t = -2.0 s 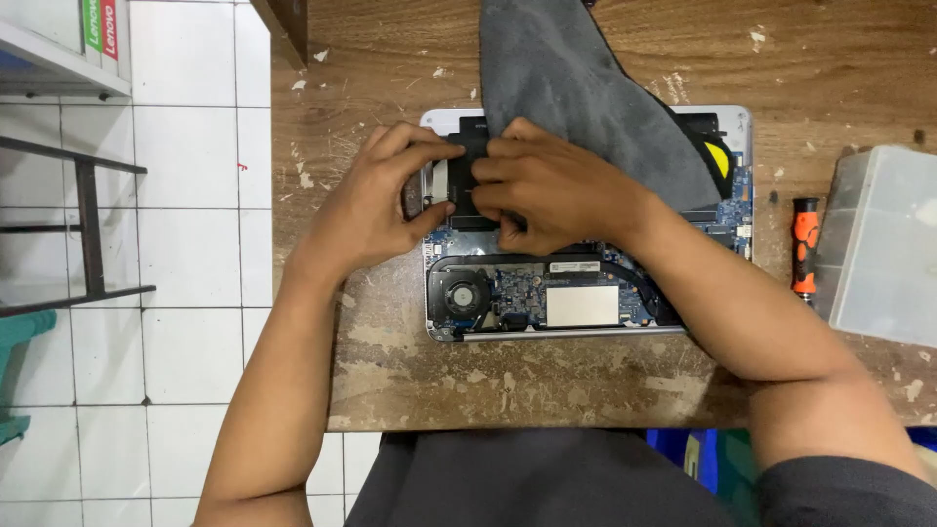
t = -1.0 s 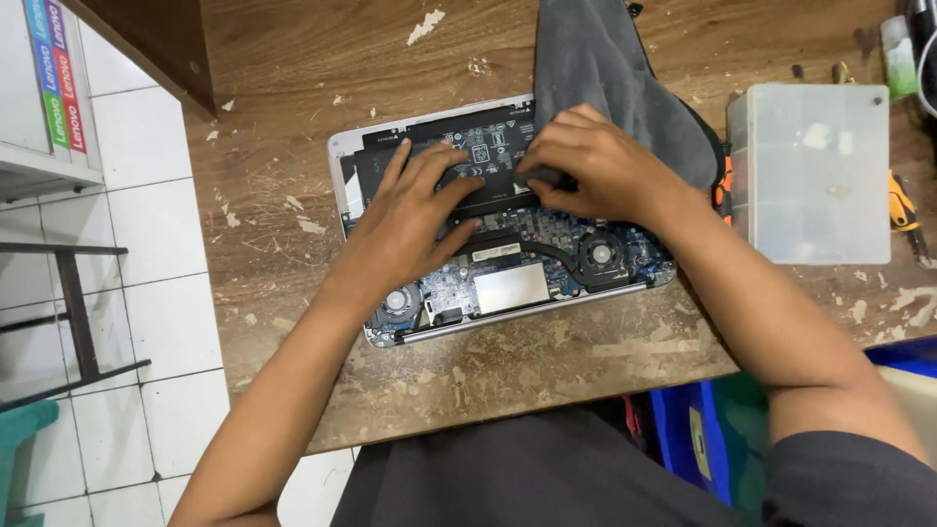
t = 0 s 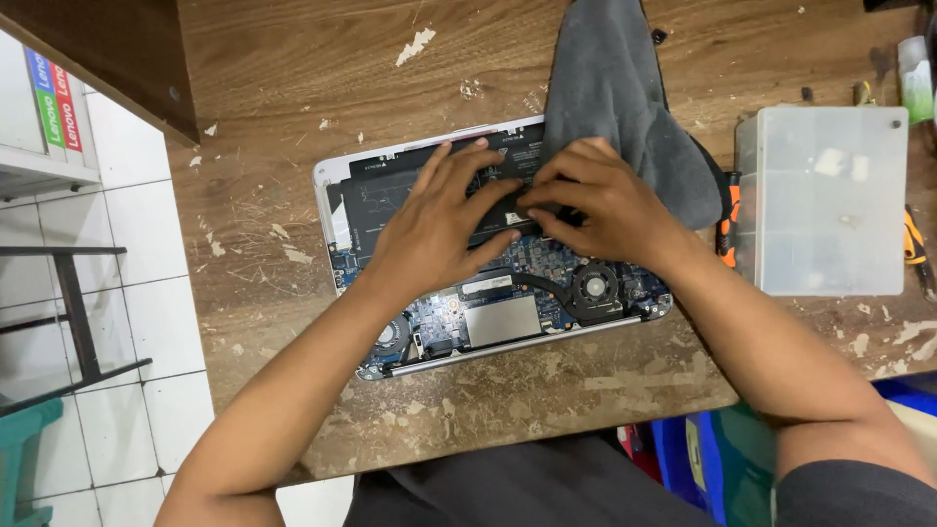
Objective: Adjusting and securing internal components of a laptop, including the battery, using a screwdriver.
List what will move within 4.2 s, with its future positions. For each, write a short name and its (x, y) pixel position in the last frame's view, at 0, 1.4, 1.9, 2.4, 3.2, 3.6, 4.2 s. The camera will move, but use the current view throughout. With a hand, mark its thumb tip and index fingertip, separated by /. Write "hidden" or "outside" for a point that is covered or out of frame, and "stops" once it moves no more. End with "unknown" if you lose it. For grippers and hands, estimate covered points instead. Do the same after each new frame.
opened silver laptop: (493, 242) (489, 242) (489, 242) (489, 242) (488, 239) (494, 266) (496, 285)
grey microfiber cloth: (627, 108) (610, 113) (610, 113) (609, 113) (645, 103) (666, 95) (655, 102)
left hand: (517, 235)/(514, 190) (514, 235)/(512, 193) (514, 237)/(512, 192) (512, 237)/(511, 192) (512, 237)/(486, 152) (523, 271)/(492, 172) (522, 274)/(500, 181)
right hand: (530, 209)/(528, 207) (531, 224)/(531, 226) (539, 228)/(539, 230) (533, 219)/(530, 221) (547, 184)/(542, 186) (564, 146)/(559, 138) (553, 180)/(548, 169)

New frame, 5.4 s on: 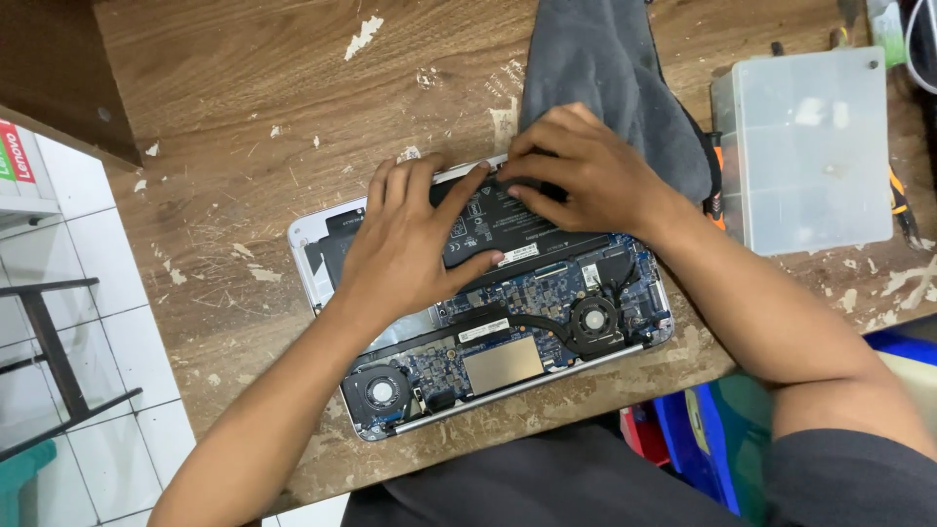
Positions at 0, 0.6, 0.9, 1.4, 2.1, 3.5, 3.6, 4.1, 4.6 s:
opened silver laptop: (480, 284) (483, 283) (482, 281) (481, 282) (481, 282) (478, 281) (476, 284) (428, 317) (423, 319)
grey microfiber cloth: (615, 85) (610, 86) (620, 83) (627, 84) (652, 81) (696, 81) (694, 79) (634, 89) (639, 85)
left hand: (502, 256)/(483, 163) (502, 256)/(478, 163) (501, 254)/(478, 161) (501, 251)/(475, 161) (501, 252)/(486, 169) (500, 251)/(488, 168) (495, 247)/(482, 170) (435, 252)/(419, 204) (468, 252)/(468, 180)
right hand: (508, 189)/(500, 177) (508, 193)/(500, 176) (506, 173)/(504, 153) (529, 164)/(527, 158) (552, 156)/(550, 148) (590, 126)/(597, 119) (585, 129)/(590, 119) (514, 171)/(517, 170) (523, 144)/(522, 131)

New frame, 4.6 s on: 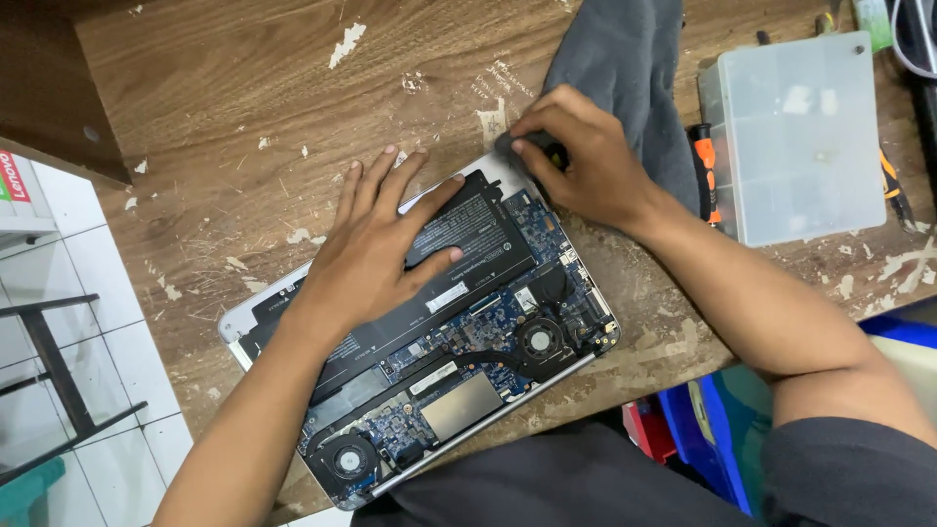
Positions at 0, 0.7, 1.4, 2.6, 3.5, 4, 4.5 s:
opened silver laptop: (420, 325) (418, 326) (419, 331) (470, 307) stops
grey microfiber cloth: (627, 82) (599, 86) (599, 89) (640, 85) (638, 88) (631, 75) (633, 78)
left hand: (463, 257)/(459, 184) (462, 259)/(457, 179) (471, 256)/(466, 178) (509, 219)/(512, 171) (504, 214)/(509, 168) stops
right hand: (513, 145)/(512, 133) (498, 193)/(500, 182) (494, 189)/(494, 176) (523, 163)/(521, 154) (525, 158)/(518, 151) (531, 155)/(524, 149) (530, 158)/(527, 151)

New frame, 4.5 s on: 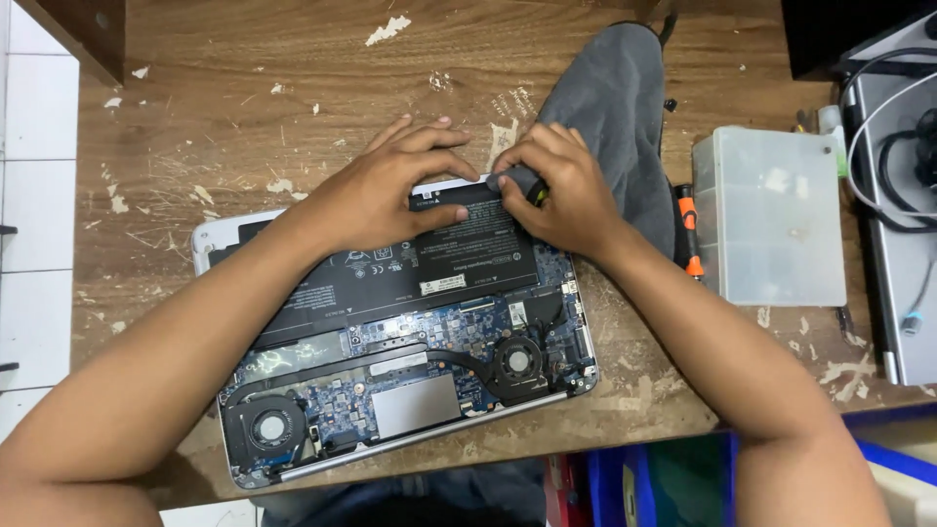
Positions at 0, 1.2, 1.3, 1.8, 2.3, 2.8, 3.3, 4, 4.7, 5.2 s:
opened silver laptop: (397, 318) (396, 315) (394, 314) (400, 309) (409, 307) (411, 309) (384, 307) (378, 317) (377, 318) (386, 329)
grey microfiber cloth: (615, 129) (615, 114) (615, 116) (599, 113) (604, 119) (626, 125) (619, 126) (579, 137) (560, 145) (593, 133)
left hand: (464, 220)/(474, 183) (461, 213)/(474, 176) (462, 213)/(475, 176) (465, 213)/(475, 174) (465, 210)/(478, 178) (466, 208)/(477, 180) (444, 202)/(452, 170) (432, 212)/(448, 170) (431, 212)/(445, 172) (451, 241)/(472, 196)
right hand: (502, 181)/(500, 173) (504, 185)/(501, 179) (505, 173)/(498, 167) (500, 194)/(495, 189) (500, 187)/(493, 178) (519, 158)/(517, 147) (509, 187)/(507, 176) (489, 241)/(483, 237) (487, 272)/(491, 277) (485, 204)/(486, 191)

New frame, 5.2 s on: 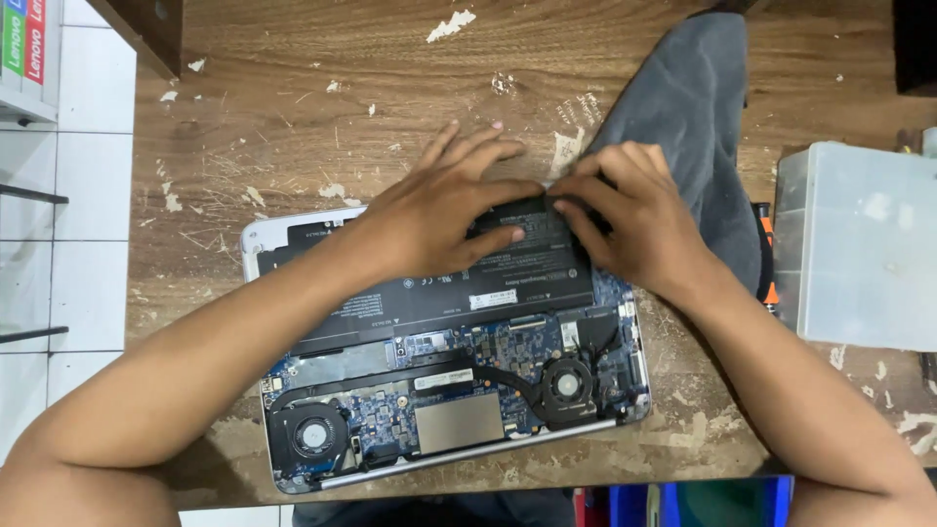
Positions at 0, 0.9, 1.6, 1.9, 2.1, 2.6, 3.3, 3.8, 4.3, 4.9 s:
grey microfiber cloth: (688, 138) (684, 149) (684, 146) (672, 148) (688, 141) (682, 150) (666, 154) (680, 153) (690, 151) (714, 142)
left hand: (519, 242)/(542, 195) (534, 265)/(529, 230) (534, 265)/(518, 230) (533, 265)/(519, 227) (537, 265)/(519, 231) (539, 262)/(515, 227) (538, 265)/(530, 194) (539, 263)/(533, 194) stops
right hand: (556, 205)/(560, 192) (556, 223)/(559, 213) (572, 226)/(567, 218) (542, 224)/(538, 213) (578, 229)/(572, 220) (566, 226)/(566, 216) (536, 230)/(536, 218) (556, 223)/(552, 218) (576, 230)/(572, 221) (611, 193)/(605, 192)

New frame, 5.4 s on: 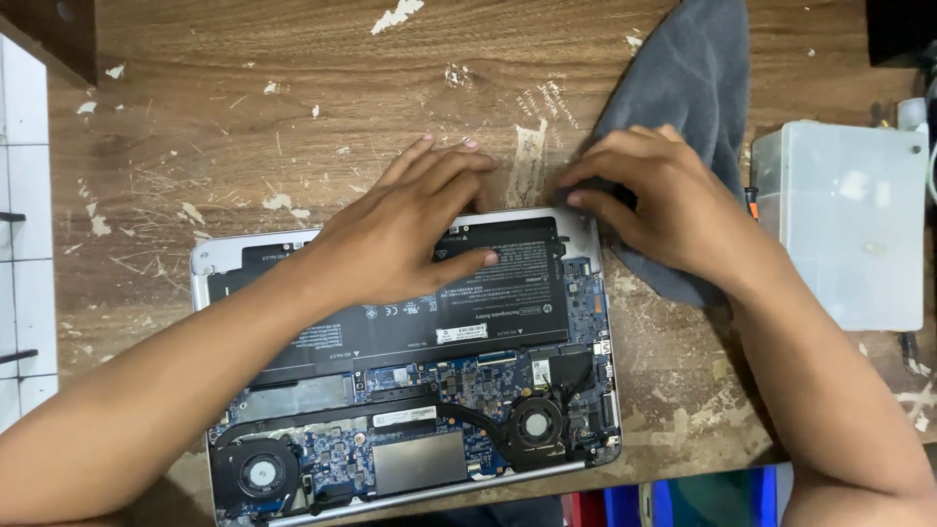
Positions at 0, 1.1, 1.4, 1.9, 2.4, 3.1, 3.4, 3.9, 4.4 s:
opened silver laptop: (406, 363) (404, 362) (401, 353) (409, 361) (423, 349) stops
grey microfiber cloth: (685, 123) (566, 110) (561, 109) (567, 112) (592, 110) (606, 116) (612, 110) (602, 109) (566, 113)
left hand: (492, 266)/(479, 222) (449, 148)/(470, 136) (459, 144)/(469, 134) (459, 139)/(472, 143) (383, 237)/(368, 210) (303, 234)/(293, 237) (311, 231)/(248, 232) (314, 228)/(264, 222) (315, 236)/(264, 238)
right hand: (572, 200)/(559, 189) (452, 219)/(447, 214) (463, 224)/(460, 219) (453, 214)/(437, 214) (491, 214)/(482, 204) (524, 204)/(505, 193) (516, 199)/(517, 187) (498, 211)/(503, 206) (448, 209)/(454, 206)

